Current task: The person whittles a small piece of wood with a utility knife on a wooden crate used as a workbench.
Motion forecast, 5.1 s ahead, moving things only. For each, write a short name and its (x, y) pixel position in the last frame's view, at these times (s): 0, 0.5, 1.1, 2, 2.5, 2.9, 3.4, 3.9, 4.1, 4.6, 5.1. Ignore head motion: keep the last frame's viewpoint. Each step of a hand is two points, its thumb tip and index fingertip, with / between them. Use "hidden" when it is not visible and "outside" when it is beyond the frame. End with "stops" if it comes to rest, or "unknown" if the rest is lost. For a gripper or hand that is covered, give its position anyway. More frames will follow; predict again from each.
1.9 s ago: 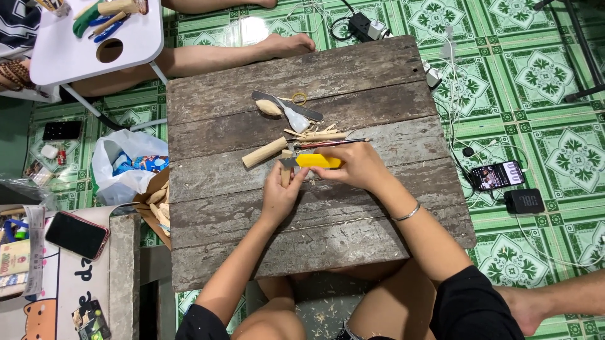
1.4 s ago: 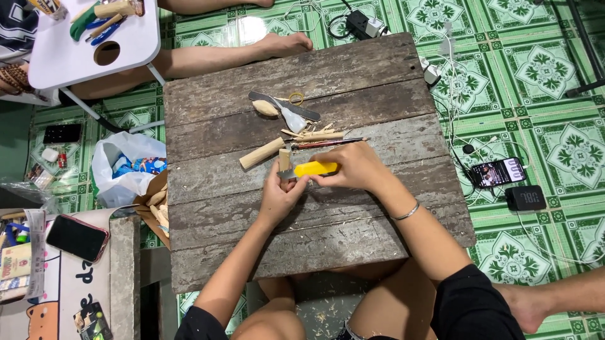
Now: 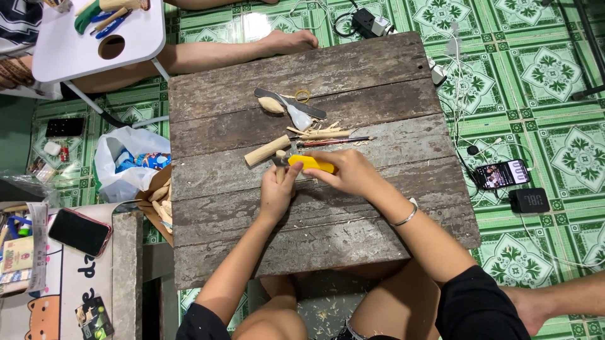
yellow utility knife: (305, 162) (305, 163) (310, 148) (306, 168) (302, 161) (307, 165) (304, 164) (300, 166) (297, 165) (304, 166) (304, 163)
left hand: (300, 163)/(292, 177) (303, 164)/(293, 175) (301, 163)/(293, 169) (301, 167)/(296, 152) (299, 160)/(292, 156) (306, 166)/(297, 151) (298, 165)/(291, 173) (295, 166)/(290, 171) (293, 163)/(288, 171) (306, 167)/(294, 173) (301, 166)/(294, 169)
right hand: (310, 173)/(309, 156) (310, 173)/(310, 156) (317, 161)/(316, 144) (312, 175)/(313, 162) (309, 172)/(309, 156) (315, 172)/(315, 160) (311, 172)/(307, 163) (309, 173)/(300, 162) (306, 174)/(297, 161) (315, 173)/(309, 164) (311, 171)/(308, 162)

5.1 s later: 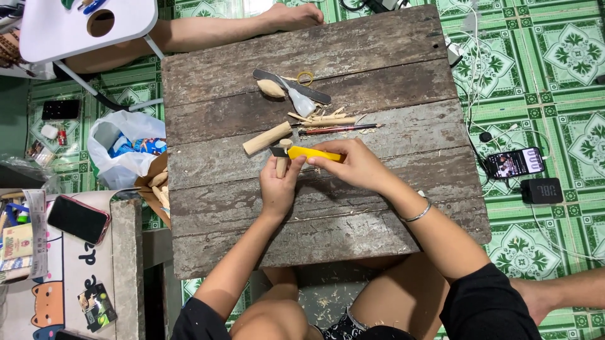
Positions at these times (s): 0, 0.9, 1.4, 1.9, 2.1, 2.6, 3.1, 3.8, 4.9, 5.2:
left hand: (304, 156)/(296, 159) (304, 154)/(291, 167) (306, 153)/(291, 165) (299, 151)/(291, 161) (306, 155)/(295, 149) (297, 152)/(293, 155) (282, 157)/(287, 144) (302, 158)/(296, 159) (306, 156)/(295, 167) (299, 157)/(294, 164)
right hand: (315, 162)/(311, 152) (314, 162)/(310, 153) (313, 163)/(308, 156) (310, 162)/(305, 156) (315, 162)/(313, 154) (305, 161)/(301, 152) (317, 153)/(316, 144) (314, 162)/(313, 154) (317, 168)/(316, 163) (311, 166)/(308, 161)

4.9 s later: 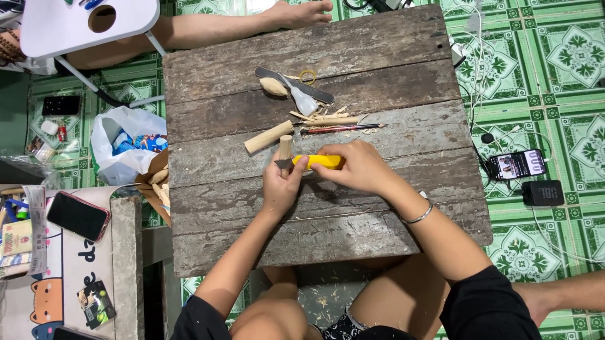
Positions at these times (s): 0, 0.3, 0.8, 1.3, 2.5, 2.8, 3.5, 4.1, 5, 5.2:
left hand: (309, 155)/(298, 165) (302, 155)/(297, 162) (312, 157)/(301, 165) (300, 155)/(294, 169) (315, 159)/(295, 175) (301, 151)/(288, 172) (271, 155)/(290, 151) (307, 157)/(293, 171) (315, 166)/(296, 176) (311, 167)/(297, 177)

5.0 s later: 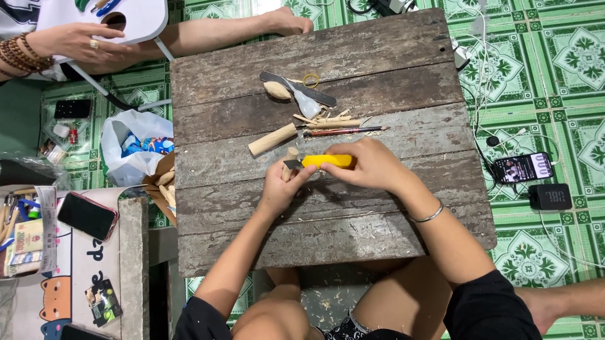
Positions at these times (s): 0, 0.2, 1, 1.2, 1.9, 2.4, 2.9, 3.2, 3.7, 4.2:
left hand: (317, 167)/(298, 178) (313, 168)/(300, 179) (309, 162)/(297, 175) (301, 159)/(293, 177) (304, 159)/(291, 178) (313, 165)/(294, 180) (314, 166)/(299, 178) (309, 162)/(298, 174) (307, 157)/(293, 176) (305, 162)/(301, 173)
right hand: (329, 163)/(326, 159) (327, 162)/(323, 160) (323, 166)/(319, 162) (320, 165)/(314, 161) (320, 164)/(315, 164) (325, 166)/(323, 165) (324, 164)/(323, 162) (324, 163)/(322, 162) stops

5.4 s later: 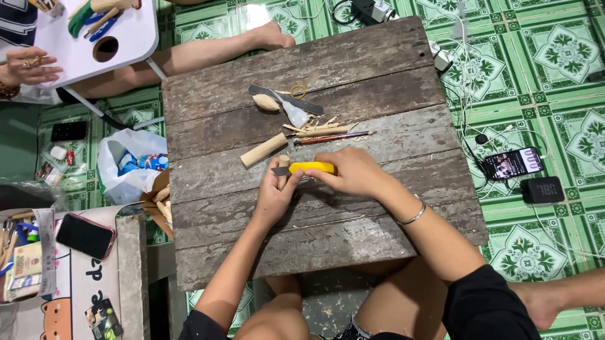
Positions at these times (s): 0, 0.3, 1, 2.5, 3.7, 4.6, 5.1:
yellow utility knife: (305, 168) (303, 166) (308, 167) (303, 168) (313, 146) (307, 148) (308, 163)
small whittled wood piece: (282, 172) (281, 172) (283, 172) (280, 171) (283, 157) (280, 166) (282, 165)
left hand: (302, 169)/(294, 169) (303, 167)/(294, 170) (299, 169)/(290, 169) (297, 170)/(294, 181) (288, 158)/(291, 145) (303, 158)/(292, 172) (303, 169)/(295, 167)
right hand: (312, 170)/(320, 172) (309, 169)/(317, 174) (313, 169)/(322, 172) (310, 171)/(317, 176) (317, 161)/(315, 137) (311, 161)/(311, 140) (314, 172)/(312, 155)

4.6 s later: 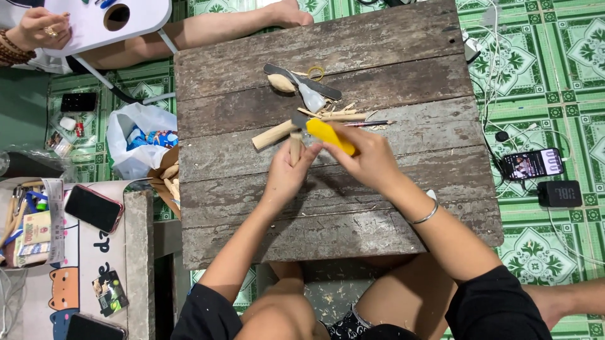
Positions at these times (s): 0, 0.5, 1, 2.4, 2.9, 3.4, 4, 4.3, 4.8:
yellow utility knife: (324, 132) (325, 148) (320, 144) (324, 151) (325, 154) (322, 154) (321, 148) (330, 136) (325, 150)
left hand: (319, 143)/(307, 157) (319, 154)/(310, 151) (325, 146)/(307, 154) (317, 158)/(305, 130) (320, 153)/(304, 124) (321, 159)/(303, 118) (319, 148)/(307, 134) (321, 152)/(304, 141) (319, 156)/(305, 118)
right hand: (328, 146)/(329, 125) (330, 158)/(330, 140) (327, 155)/(325, 135) (329, 160)/(330, 144) (329, 162)/(327, 145) (327, 162)/(326, 145) (326, 159)/(325, 139) (332, 151)/(335, 130) (331, 159)/(327, 141)

